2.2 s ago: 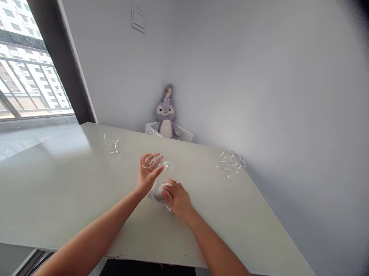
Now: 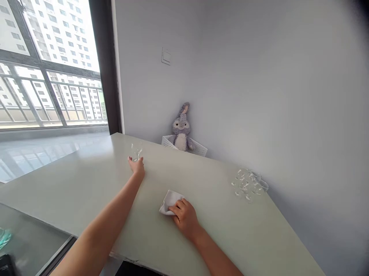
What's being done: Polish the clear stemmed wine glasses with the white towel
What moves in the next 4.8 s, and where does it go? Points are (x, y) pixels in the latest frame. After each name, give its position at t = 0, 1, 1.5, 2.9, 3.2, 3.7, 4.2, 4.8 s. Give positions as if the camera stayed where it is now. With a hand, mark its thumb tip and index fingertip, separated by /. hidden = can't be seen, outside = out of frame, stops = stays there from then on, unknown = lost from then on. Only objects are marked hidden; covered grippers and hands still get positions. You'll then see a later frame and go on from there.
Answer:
white towel: (171, 202) (198, 193) (190, 202) (194, 205) (195, 213) (193, 209) (193, 208) (215, 186)
clear stemmed wine glass: (136, 154) (186, 181) (191, 184) (196, 190) (196, 191) (197, 189) (194, 196) (192, 186)
left hand: (144, 157)/(132, 153) (185, 184)/(182, 171) (186, 190)/(185, 177) (188, 195)/(190, 183) (189, 195)/(187, 192) (191, 195)/(191, 187) (186, 200)/(179, 203) (184, 187)/(182, 195)
right hand: (175, 212)/(169, 210) (208, 190)/(200, 191) (194, 199)/(190, 189) (197, 194)/(193, 196) (198, 200)/(195, 200) (201, 192)/(196, 191) (192, 209)/(190, 210) (216, 193)/(207, 183)

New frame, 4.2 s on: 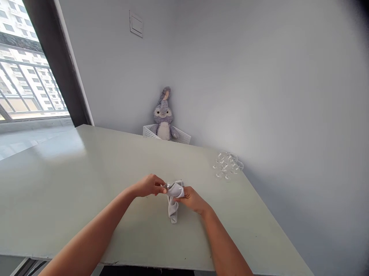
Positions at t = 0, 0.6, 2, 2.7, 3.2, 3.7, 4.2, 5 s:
white towel: (175, 198) (196, 172) (185, 180) (179, 180) (167, 198) (176, 181) (178, 182) (166, 197)
clear stemmed wine glass: (172, 189) (168, 177) (178, 183) (179, 175) (168, 181) (166, 180) stops
left hand: (168, 191)/(161, 195) (166, 178)/(165, 187) (172, 188)/(175, 177) (174, 194)/(172, 172) (174, 183)/(173, 172) (170, 175)/(167, 171) (168, 176)/(162, 170) (171, 178)/(165, 167)
right hand: (174, 199)/(172, 200) (198, 180)/(189, 171) (193, 176)/(189, 175) (175, 183)/(172, 176) (171, 192)/(167, 192) (174, 188)/(170, 185) (168, 191)/(166, 181) (177, 180)/(171, 182)

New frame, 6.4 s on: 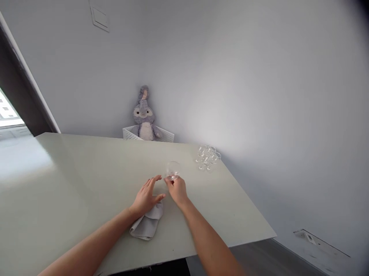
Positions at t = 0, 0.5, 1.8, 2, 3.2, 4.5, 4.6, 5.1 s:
white towel: (147, 223) (147, 223) (171, 173) (171, 157) (170, 157) outside outside (125, 164)
clear stemmed wine glass: (173, 172) (210, 168) stops
left hand: (165, 194)/(162, 178) (160, 191)/(162, 186) (145, 174)/(148, 175) (144, 173)/(146, 174) (177, 167)/(175, 161) outside (19, 183)/outside (143, 172)/(136, 164)
right hand: (167, 179)/(166, 179) (206, 173)/(205, 178) (179, 159)/(177, 162) (178, 163)/(175, 158) (190, 179)/(188, 181) stops

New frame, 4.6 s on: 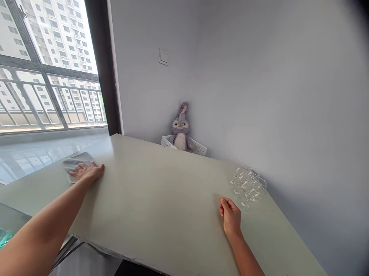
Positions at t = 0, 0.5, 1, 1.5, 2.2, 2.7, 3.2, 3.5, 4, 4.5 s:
white towel: (78, 164) (164, 167) (213, 228) (115, 173) (141, 212) (188, 217) (184, 172) (203, 164) (217, 176) (222, 225)
left hand: (102, 163)/(90, 163) (176, 177)/(170, 168) (208, 261)/(216, 240) (123, 181)/(124, 172) (156, 229)/(155, 210) (180, 196)/(185, 186) (170, 183)/(170, 176) (169, 178)/(167, 170) stops
right hand: (222, 198)/(219, 199) (224, 198)/(221, 199) (235, 200)/(232, 199) (233, 201)/(232, 200) (235, 200)/(233, 199) (184, 216)/(184, 204) (175, 177)/(179, 170) (196, 166)/(201, 164) (209, 180)/(212, 174) (214, 240)/(212, 218)

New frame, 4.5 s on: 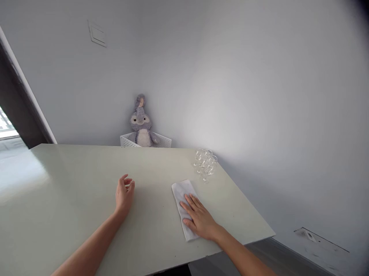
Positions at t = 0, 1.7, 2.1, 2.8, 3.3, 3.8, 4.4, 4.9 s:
white towel: (187, 207) (180, 220) stops
clear stemmed wine glass: hidden (186, 164) (176, 164) (158, 163) (158, 163) (158, 163) (154, 165) hidden
clear stemmed wine glass: (208, 172) (208, 172) (208, 172) (159, 171) (119, 173) (94, 167) stops
left hand: (133, 182)/(128, 175) (138, 184)/(141, 182) (141, 185)/(144, 184) (163, 182)/(168, 179) (120, 179)/(128, 176) (98, 178)/(102, 172) (154, 169)/(155, 167) unknown
right hand: (186, 221)/(181, 203) (179, 170)/(182, 168) unknown

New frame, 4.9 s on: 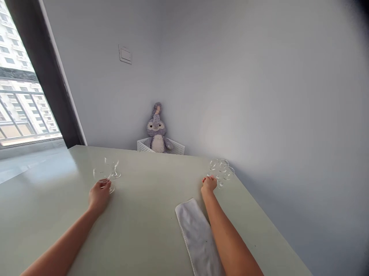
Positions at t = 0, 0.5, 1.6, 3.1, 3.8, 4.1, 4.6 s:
clear stemmed wine glass: (212, 171) (203, 169) (134, 181) (120, 170) stops
clear stemmed wine glass: (224, 175) (224, 175) (224, 175) (134, 184) (119, 183) (117, 179) (117, 179)
clear stemmed wine glass: (228, 169) (228, 169) (228, 169) (228, 169) (228, 169) (228, 169) (219, 170)
right hand: (205, 175)/(208, 173) (196, 172)/(198, 171) (176, 196)/(172, 193) (132, 190)/(131, 189) (126, 189)/(126, 187) (187, 174)/(186, 172) (212, 171)/(215, 170)

